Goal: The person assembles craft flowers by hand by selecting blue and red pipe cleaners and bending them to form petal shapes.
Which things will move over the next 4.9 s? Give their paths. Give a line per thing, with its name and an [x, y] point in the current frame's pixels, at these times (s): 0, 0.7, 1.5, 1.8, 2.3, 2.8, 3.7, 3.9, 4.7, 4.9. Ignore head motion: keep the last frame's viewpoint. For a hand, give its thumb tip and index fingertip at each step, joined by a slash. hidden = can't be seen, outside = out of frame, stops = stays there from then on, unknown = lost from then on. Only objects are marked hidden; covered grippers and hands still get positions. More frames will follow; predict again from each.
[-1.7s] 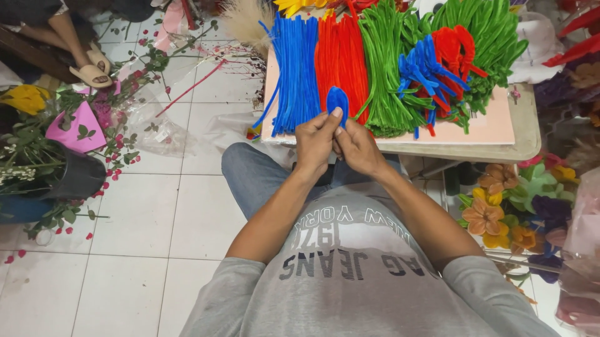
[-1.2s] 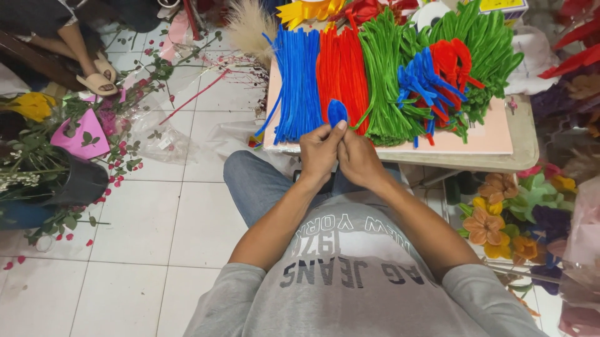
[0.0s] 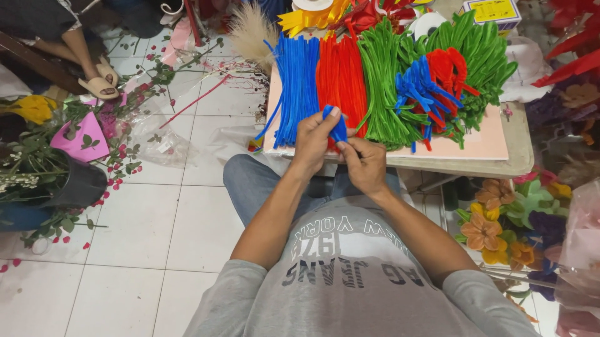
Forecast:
left hand: [343, 108]/[348, 120] [319, 110]/[344, 114] [333, 113]/[338, 126] [328, 105]/[320, 136] [329, 112]/[325, 128] [330, 111]/[331, 123] [346, 117]/[344, 143] [347, 116]/[340, 142] [355, 123]/[342, 147] [337, 107]/[338, 129]
right hand: [339, 142]/[335, 150] [335, 149]/[329, 164] [336, 148]/[331, 155] [336, 147]/[332, 152] [330, 147]/[325, 159] [335, 144]/[328, 152] [339, 138]/[332, 150] [337, 138]/[331, 152] [344, 144]/[337, 153] [343, 149]/[338, 159]

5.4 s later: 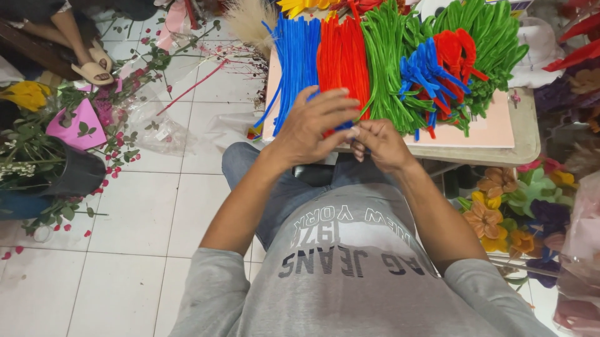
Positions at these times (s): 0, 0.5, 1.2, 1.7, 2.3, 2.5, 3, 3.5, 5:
blue pipe cleaner petal: [344, 125] [352, 138] [353, 138] [355, 117] [352, 128] [361, 140] [347, 143] [330, 119] [344, 110]
left hand: [353, 132]/[361, 115] [354, 138]/[353, 139] [352, 136]/[352, 133] [343, 124]/[345, 117] [341, 133]/[347, 127] [355, 146]/[357, 139] [342, 145]/[346, 142] [334, 122]/[335, 117] [346, 113]/[352, 119]
right hand: [352, 129]/[352, 141] [353, 140]/[349, 143] [356, 137]/[352, 135] [376, 114]/[377, 107] [355, 138]/[354, 137] [363, 110]/[361, 111] [352, 124]/[351, 127] [338, 117]/[338, 117] [328, 183]/[324, 183]

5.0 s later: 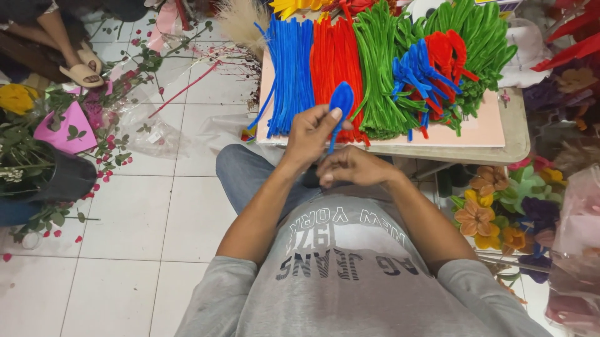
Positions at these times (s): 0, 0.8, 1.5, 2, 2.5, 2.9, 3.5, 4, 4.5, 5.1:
blue pipe cleaner petal: [340, 105] [358, 130] [357, 127] [352, 115] [335, 130] [334, 131] [339, 125] [339, 113] [337, 110] [334, 122]
left hand: [342, 108]/[348, 114] [354, 150]/[362, 144] [353, 150]/[361, 148] [322, 136]/[329, 132] [337, 106]/[334, 121] [330, 108]/[351, 110] [334, 101]/[355, 113] [351, 133]/[351, 113] [344, 118]/[347, 113] [335, 96]/[328, 119]
right hand: [324, 179]/[320, 179] [365, 105]/[351, 117] [362, 98]/[344, 114] [338, 134]/[333, 136] [328, 146]/[326, 153] [328, 141]/[324, 158] [333, 136]/[331, 156] [335, 132]/[329, 147] [327, 135]/[331, 150] [330, 140]/[324, 150]

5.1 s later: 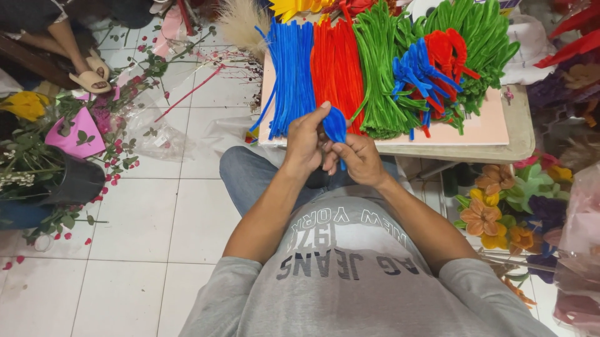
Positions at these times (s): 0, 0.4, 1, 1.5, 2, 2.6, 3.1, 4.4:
blue pipe cleaner petal: [335, 125] [334, 111] [334, 109] [334, 121] [331, 128] [338, 121] [422, 55] [438, 49]
left hand: [334, 100]/[328, 123] [340, 119]/[338, 132] [340, 120]/[339, 127] [333, 95]/[338, 100] [324, 99]/[342, 109] [345, 137]/[346, 139] [340, 132]/[342, 128] [319, 129]/[322, 126]
right hand: [331, 144]/[325, 154] [333, 137]/[331, 152] [332, 140]/[326, 130] [331, 140]/[325, 152] [326, 149]/[321, 154] [331, 145]/[327, 150] [431, 79]/[429, 76] [326, 85]/[329, 87]

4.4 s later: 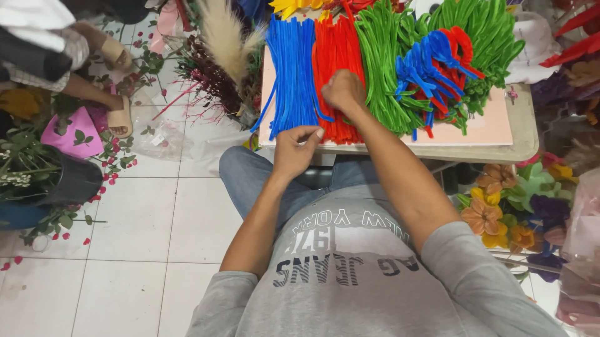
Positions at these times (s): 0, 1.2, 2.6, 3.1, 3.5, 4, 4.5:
small bunch of red pipe cleaners: hidden [366, 48] [349, 80] [392, 86] [388, 100] [367, 120] [344, 130]
left hand: [322, 132]/[324, 128] [332, 110]/[329, 103] [353, 128]/[354, 127] [346, 171]/[347, 166] [332, 181]/[336, 173] [347, 144]/[348, 138] [333, 132]/[339, 127]
right hand: [328, 86]/[331, 87] [365, 61]/[363, 58] [343, 154]/[350, 118] [357, 118]/[348, 121] [367, 113]/[364, 118] [354, 126]/[353, 130] [350, 138]/[349, 122]

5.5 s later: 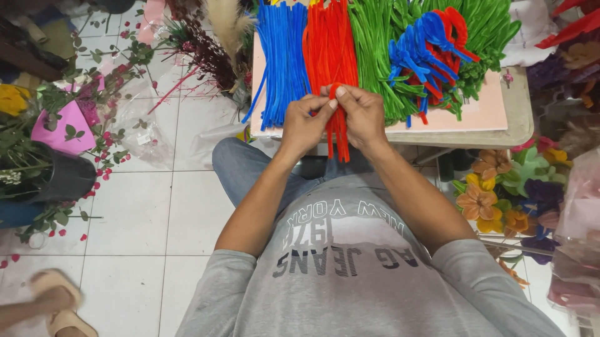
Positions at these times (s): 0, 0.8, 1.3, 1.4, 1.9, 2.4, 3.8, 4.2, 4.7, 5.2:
small bunch of red pipe cleaners: [337, 117] [328, 117] [334, 132] [332, 135] [332, 134] [325, 116] [321, 120] [319, 124] [308, 122] [325, 131]
single folded red pipe cleaner: hidden hidden hidden hidden hidden hidden hidden [343, 147] [380, 117] [353, 131]
left hand: [338, 103]/[338, 101] [328, 106]/[330, 108] [328, 100]/[332, 105] [329, 101]/[331, 105] [328, 99]/[327, 104] [320, 103]/[318, 109] [317, 94]/[320, 106] [319, 95]/[315, 88] [309, 83]/[306, 78] [329, 98]/[326, 92]
right hand: [336, 86]/[330, 80] [331, 106]/[320, 101] [336, 106]/[328, 109] [335, 107]/[328, 111] [336, 108]/[327, 91] [325, 114]/[324, 109] [334, 127]/[330, 115] [324, 123]/[324, 111] [361, 119]/[356, 99] [324, 116]/[328, 117]

